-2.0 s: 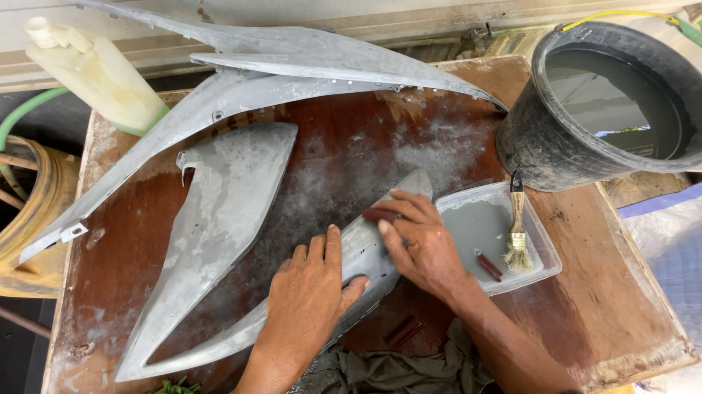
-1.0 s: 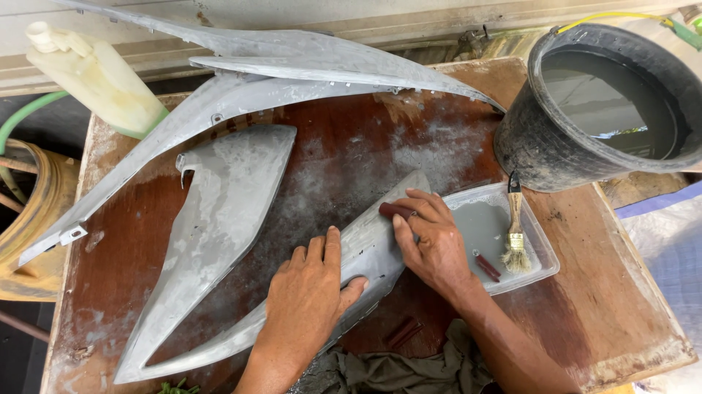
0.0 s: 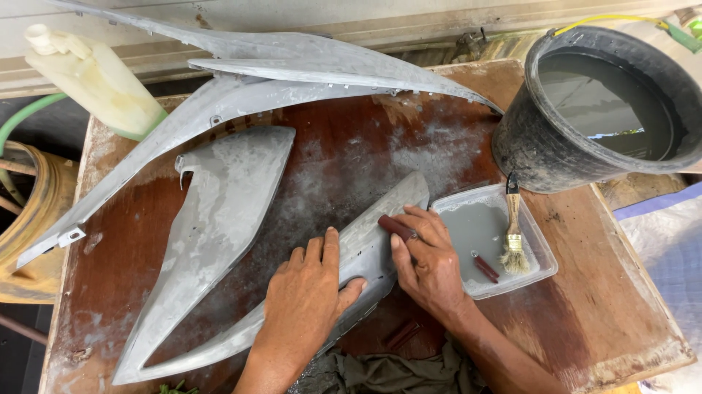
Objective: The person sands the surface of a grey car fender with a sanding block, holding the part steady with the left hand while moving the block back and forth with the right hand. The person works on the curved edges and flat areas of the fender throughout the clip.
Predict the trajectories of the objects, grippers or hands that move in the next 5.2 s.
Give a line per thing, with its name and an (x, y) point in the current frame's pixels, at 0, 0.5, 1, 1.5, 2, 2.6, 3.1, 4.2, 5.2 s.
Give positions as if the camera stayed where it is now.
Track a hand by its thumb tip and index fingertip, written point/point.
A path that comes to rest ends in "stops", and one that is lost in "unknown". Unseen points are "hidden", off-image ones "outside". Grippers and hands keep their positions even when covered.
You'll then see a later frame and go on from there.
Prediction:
dark red sanding block: (396, 227) (398, 227) (405, 216) (392, 223) (394, 218) (394, 214) (384, 222) (430, 203) (467, 224)
grey V-shaped fender panel: (353, 255) (354, 255) (355, 252) (358, 252) (357, 252) (357, 254) (356, 253) (378, 240) (338, 268)
left hand: (359, 280)/(326, 235) (360, 279)/(326, 234) (359, 278)/(334, 231) (359, 279)/(339, 230) (361, 278)/(334, 229) (360, 279)/(334, 230) (361, 279)/(334, 230) (384, 274)/(360, 227) (472, 260)/(450, 241)
right hand: (393, 241)/(387, 234) (393, 241)/(392, 241) (396, 233)/(391, 225) (391, 235)/(381, 226) (395, 228)/(385, 221) (392, 227)/(384, 214) (383, 235)/(375, 230) (433, 211)/(439, 239) (466, 234)/(474, 237)

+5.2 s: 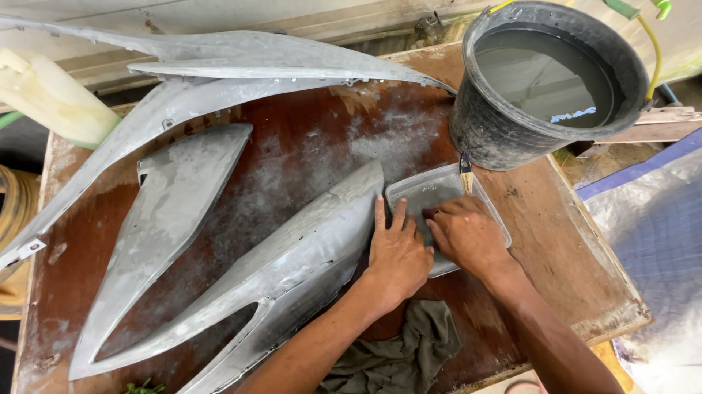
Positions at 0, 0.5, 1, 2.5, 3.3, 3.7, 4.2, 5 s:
dark red sanding block: (430, 213) (395, 192) (345, 206) (331, 244) (336, 228) (337, 225) (334, 216) (338, 202)
grey V-shaped fender panel: (294, 260) (294, 260) (314, 244) (300, 266) stops
left hand: (430, 249)/(412, 231) (389, 231)/(373, 198) (320, 260)/(288, 221) (310, 293)/(274, 249) (310, 289)/(277, 250) (311, 289)/(278, 253) stops
right hand: (428, 224)/(438, 227) (395, 203)/(403, 212) (342, 217)/(352, 231) (336, 261)/(319, 240) (335, 242)/(328, 231) (336, 238)/(330, 231) (334, 230)/(336, 235) (345, 212)/(336, 205)

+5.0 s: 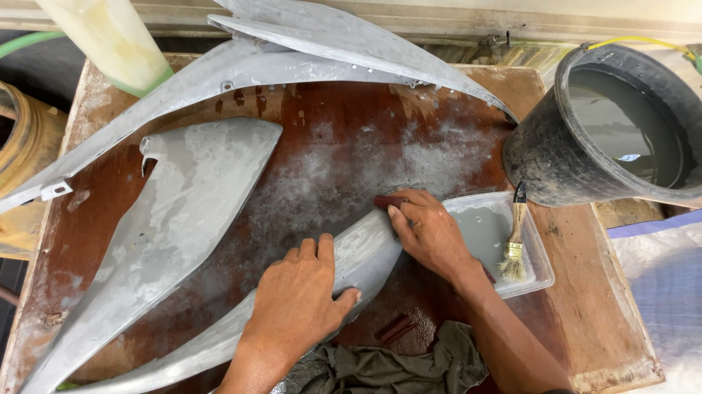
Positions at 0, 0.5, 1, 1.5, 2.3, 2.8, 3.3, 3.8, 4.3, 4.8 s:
dark red sanding block: (388, 202) (401, 192) (405, 191) (408, 188) (408, 196) (416, 213) (412, 226) (408, 212) (393, 228) (386, 235)
right hand: (395, 215)/(384, 206) (405, 202)/(411, 211) (409, 203)/(413, 206) (414, 199)/(411, 197) (412, 209)/(409, 203) (418, 229)/(411, 216) (411, 241)/(410, 240) (409, 227)/(406, 212) (392, 244)/(384, 235) (387, 250)/(377, 243)

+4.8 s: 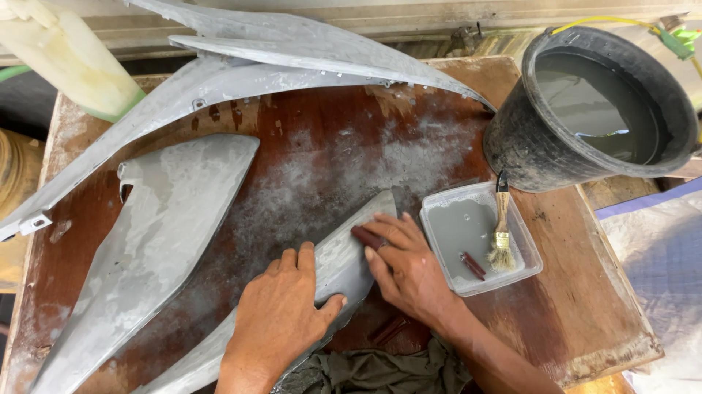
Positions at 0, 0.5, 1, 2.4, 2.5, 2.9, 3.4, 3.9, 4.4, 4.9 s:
dark red sanding block: (369, 238) (358, 246) (370, 232) (389, 239) (397, 229) (391, 242) (390, 242) (401, 230) (400, 231) (398, 244)
right hand: (370, 253)/(361, 247) (363, 261)/(353, 258) (372, 247)/(362, 238) (388, 251)/(378, 235) (395, 242)/(390, 232) (388, 254)/(387, 254) (384, 255)/(386, 246) (397, 243)/(400, 232) (395, 243)/(400, 233) (391, 256)/(395, 250)

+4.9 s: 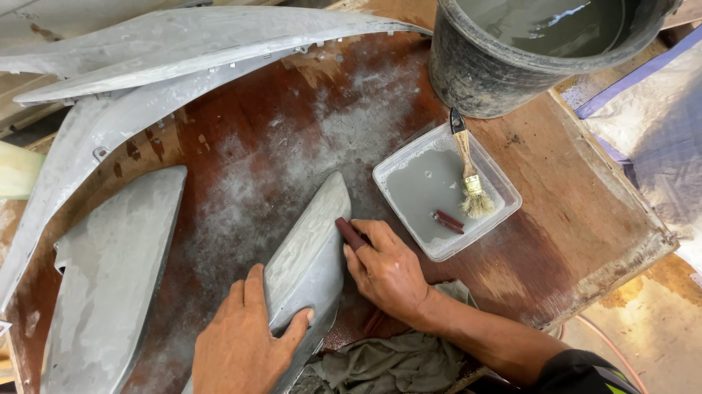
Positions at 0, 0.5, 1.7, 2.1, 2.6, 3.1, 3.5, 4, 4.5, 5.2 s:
dark red sanding block: (351, 234) (349, 220) (348, 201) (343, 208) (349, 205) (348, 200) (338, 215) (340, 216) (338, 230) (313, 261)
right hand: (347, 249)/(350, 242) (348, 233)/(344, 217) (348, 214)/(338, 198) (345, 223)/(331, 206) (350, 217)/(337, 204) (349, 213)/(345, 203) (340, 227)/(328, 211) (342, 228)/(337, 221) (338, 245)/(331, 234) (316, 276)/(311, 269)

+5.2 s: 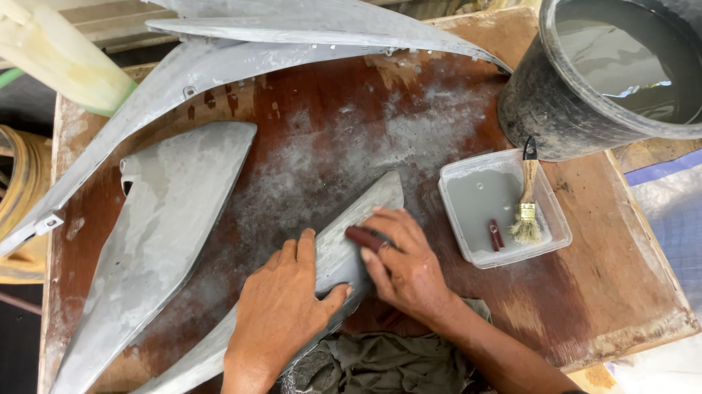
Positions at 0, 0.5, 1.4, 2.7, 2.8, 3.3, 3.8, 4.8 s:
dark red sanding block: (365, 239) (349, 260) (338, 271) (346, 235) (329, 256) (386, 203) (378, 222) (387, 225)
grey V-shaped fender panel: (330, 257) (326, 261) (324, 252) (328, 264) (322, 276) (335, 261) stops
left hand: (342, 287)/(301, 234) (346, 286)/(300, 227) (331, 288)/(299, 223) (341, 289)/(293, 217) (336, 289)/(292, 216) (342, 289)/(329, 230) (344, 285)/(335, 230) (344, 290)/(320, 228)
right hand: (366, 253)/(361, 246) (349, 274)/(339, 258) (335, 289)/(323, 271) (346, 251)/(338, 242) (331, 275)/(323, 269) (382, 216)/(376, 206) (379, 240)/(367, 220) (387, 242)/(376, 226)

